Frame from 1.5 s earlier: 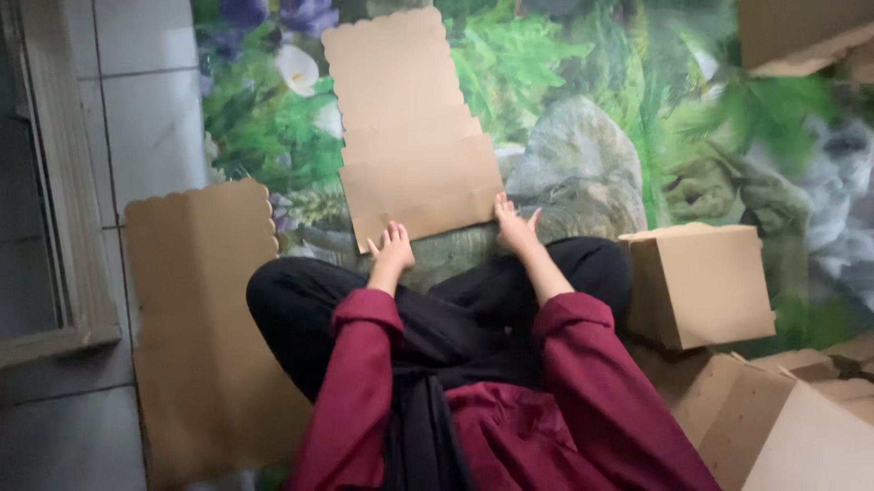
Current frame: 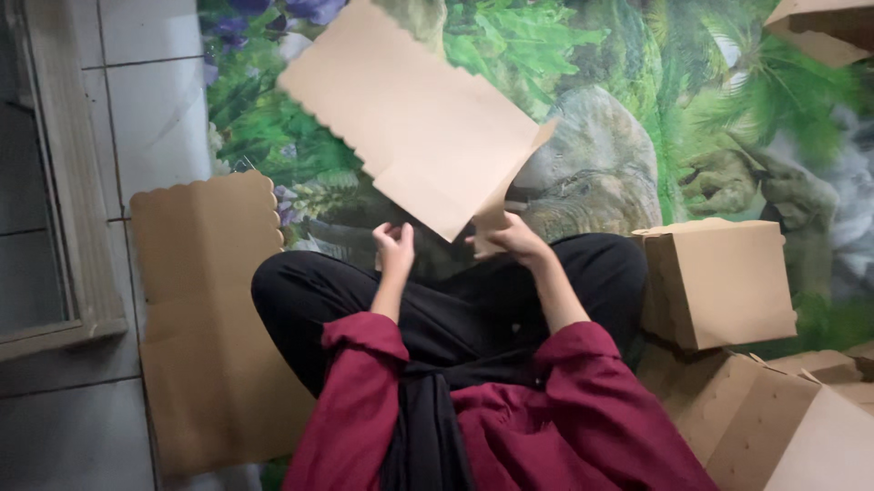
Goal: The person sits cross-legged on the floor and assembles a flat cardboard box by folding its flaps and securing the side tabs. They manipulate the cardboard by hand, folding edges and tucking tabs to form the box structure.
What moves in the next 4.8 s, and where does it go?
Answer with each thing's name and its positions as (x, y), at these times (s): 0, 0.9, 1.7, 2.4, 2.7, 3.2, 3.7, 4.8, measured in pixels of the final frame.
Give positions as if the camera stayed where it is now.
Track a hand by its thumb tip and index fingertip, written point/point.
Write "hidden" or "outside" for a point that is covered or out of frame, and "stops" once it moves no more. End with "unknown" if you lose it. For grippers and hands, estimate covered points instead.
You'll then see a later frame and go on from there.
flat brown cardboard box blank with scalloped edges: (417, 123) (397, 147) (415, 153) stops
left hand: (408, 226)/(387, 225) (425, 225)/(421, 222) (464, 235)/(466, 201) (454, 226)/(465, 203) (451, 220)/(461, 201) (430, 228)/(444, 194) (410, 232)/(414, 188) (305, 232)/(309, 218)
right hand: (480, 244)/(471, 218) (475, 209)/(465, 209) (481, 189)/(491, 183) (478, 217)/(470, 198) (483, 221)/(475, 202) (511, 225)/(504, 205) (511, 227)/(506, 205) (466, 185)/(460, 185)

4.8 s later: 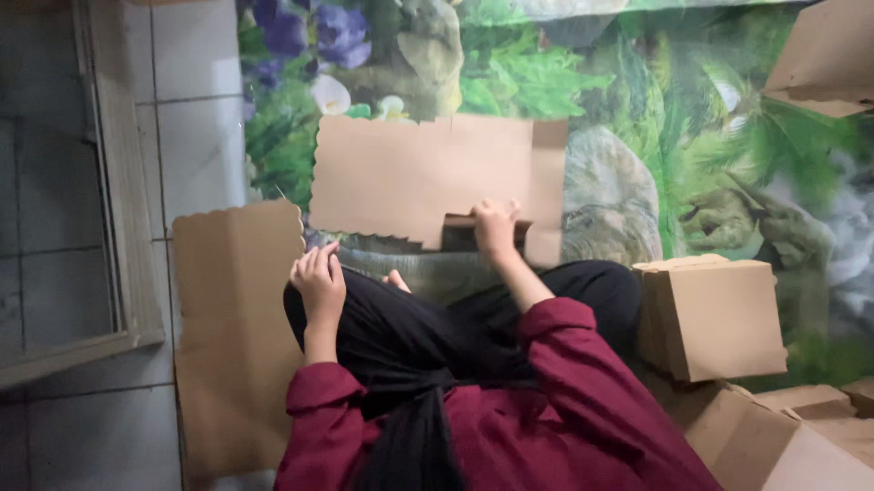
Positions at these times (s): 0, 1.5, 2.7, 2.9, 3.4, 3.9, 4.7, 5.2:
flat brown cardboard box blank with scalloped edges: (437, 181) (472, 191) (474, 185) (474, 184) (474, 187) (475, 187) (492, 181) (520, 186)
left hand: (333, 259)/(337, 247) (347, 254)/(347, 245) (349, 246)/(350, 237) (349, 247)/(349, 237) (349, 249)/(349, 240) stops
right hand: (480, 217)/(474, 216) (479, 251)/(478, 245) (471, 230)/(485, 206) (470, 236)/(470, 225) (475, 250)/(466, 230) (470, 250)/(459, 232) (520, 235)/(508, 215) (492, 237)/(501, 203)

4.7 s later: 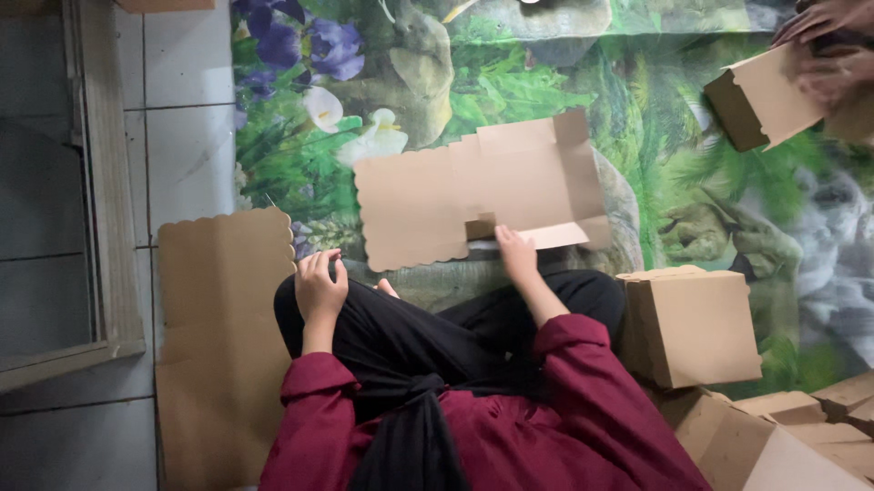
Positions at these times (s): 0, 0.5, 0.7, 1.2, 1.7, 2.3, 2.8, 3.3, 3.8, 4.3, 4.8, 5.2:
flat brown cardboard box blank with scalloped edges: (481, 194) (508, 198) (510, 198) (512, 198) (512, 200) stops
left hand: (339, 263)/(339, 253) (339, 263)/(339, 253) (338, 265)/(339, 253) (399, 264)/(395, 247) (413, 261)/(418, 261) (423, 251)/(415, 255) (432, 252)/(432, 238) (458, 286)/(453, 248) (456, 274)/(452, 248) (445, 279)/(425, 247) (446, 274)/(425, 248) (445, 270)/(424, 247)
right hand: (507, 246)/(496, 226) (481, 247)/(490, 215) (468, 264)/(453, 233) (465, 253)/(461, 243) (484, 260)/(473, 253) (458, 252)/(469, 244) (456, 246)/(469, 242) (456, 249)/(457, 238) (462, 271)/(457, 245) (466, 279)/(459, 247) (473, 279)/(470, 249) (479, 278)/(474, 249)

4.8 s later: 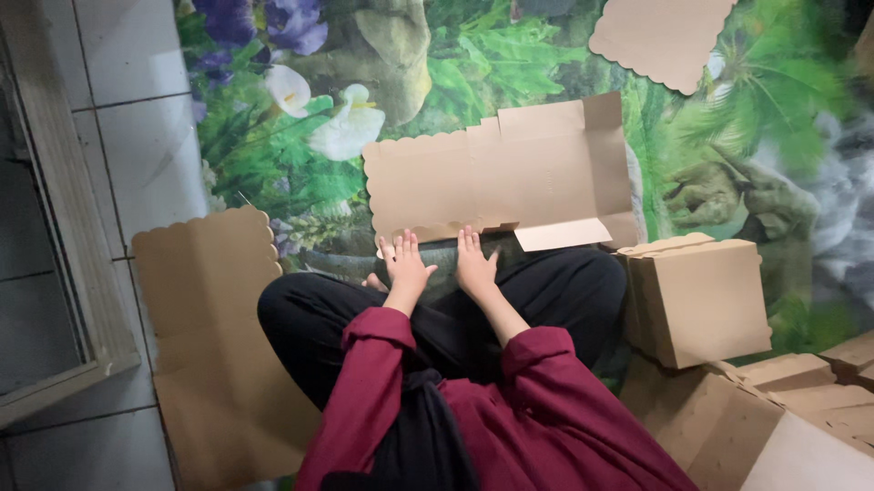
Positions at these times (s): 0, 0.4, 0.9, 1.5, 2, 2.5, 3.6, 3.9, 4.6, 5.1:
flat brown cardboard box blank with scalloped edges: (497, 179) (496, 179) (497, 181) (496, 179) (456, 172) (444, 109) stops
left hand: (437, 263)/(413, 236) (436, 259)/(412, 235) (417, 257)/(415, 233) (398, 261)/(397, 265) (455, 303)/(453, 304) (390, 254)/(376, 240) (421, 249)/(409, 228) (391, 223)/(385, 220) (413, 249)/(417, 219) (423, 274)/(417, 243)
right hand: (466, 265)/(461, 232) (473, 263)/(466, 232) (475, 264)/(463, 234) (453, 263)/(473, 256) (436, 272)/(473, 230) (511, 231)/(514, 216) (490, 260)/(473, 230) (485, 259)/(473, 231) (483, 260)/(473, 229) (465, 257)/(448, 242)

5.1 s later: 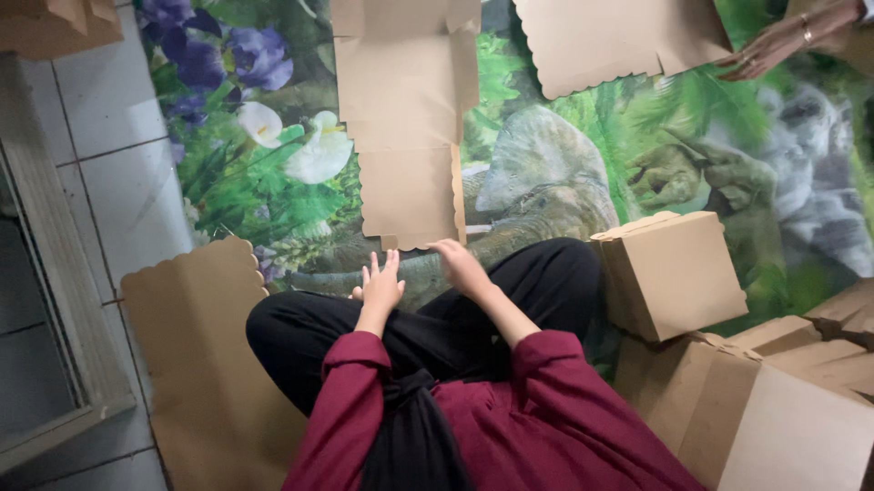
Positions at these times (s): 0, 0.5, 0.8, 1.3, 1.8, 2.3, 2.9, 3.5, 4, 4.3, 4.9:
left hand: (407, 280)/(398, 251) (389, 274)/(398, 267) (392, 271)/(396, 255) (423, 265)/(420, 238) (427, 261)/(426, 235) (423, 244)/(426, 242) (428, 228)/(420, 227) (417, 227)/(407, 228) (451, 258)/(446, 217) (456, 262)/(447, 221) (429, 250)/(411, 225)
right hand: (444, 258)/(425, 245) (464, 249)/(466, 211) (452, 234)/(444, 222) (449, 244)/(435, 224) (476, 246)/(461, 202) (466, 236)/(463, 232) (469, 216)/(472, 218) (458, 214)/(475, 208) (458, 216)/(475, 207) (449, 214)/(452, 198) (497, 229)/(485, 207)

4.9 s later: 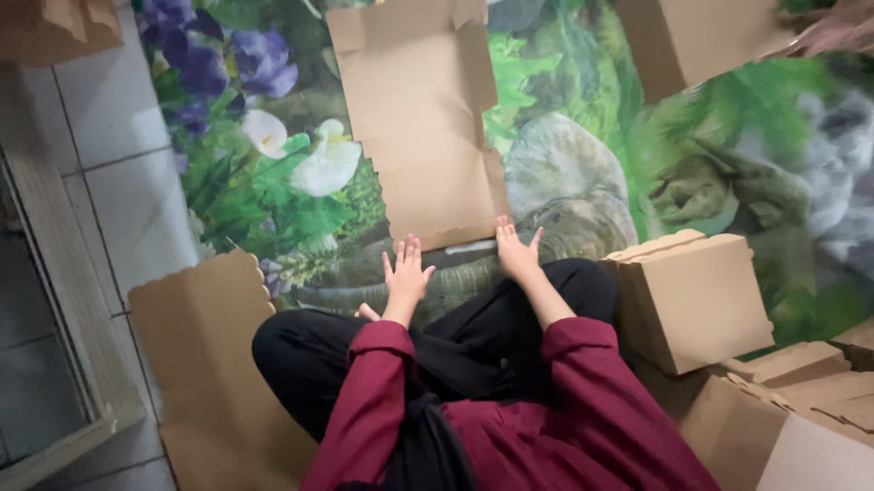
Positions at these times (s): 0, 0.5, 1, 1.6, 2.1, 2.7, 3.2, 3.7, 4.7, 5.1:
flat brown cardboard box blank with scalloped edges: (423, 123) (420, 136) (420, 147) (416, 153) (380, 207) (381, 204) (384, 210) stops
left hand: (436, 268)/(418, 241) (344, 282)/(347, 264) (289, 328)/(291, 322) (287, 327)/(290, 322) (289, 325)/(292, 319) (286, 323)/(289, 316) (373, 282)/(374, 274) (436, 247)/(437, 244) (475, 273)/(474, 241) (466, 264)/(470, 242)
right hand: (508, 246)/(495, 222) (455, 287)/(450, 277) (407, 238)/(400, 255) (475, 258)/(511, 222) (471, 244)/(468, 232) (449, 253)/(445, 243) (452, 254)/(448, 255) (488, 255)/(489, 246) (495, 244)/(504, 215) (470, 262)/(474, 236)

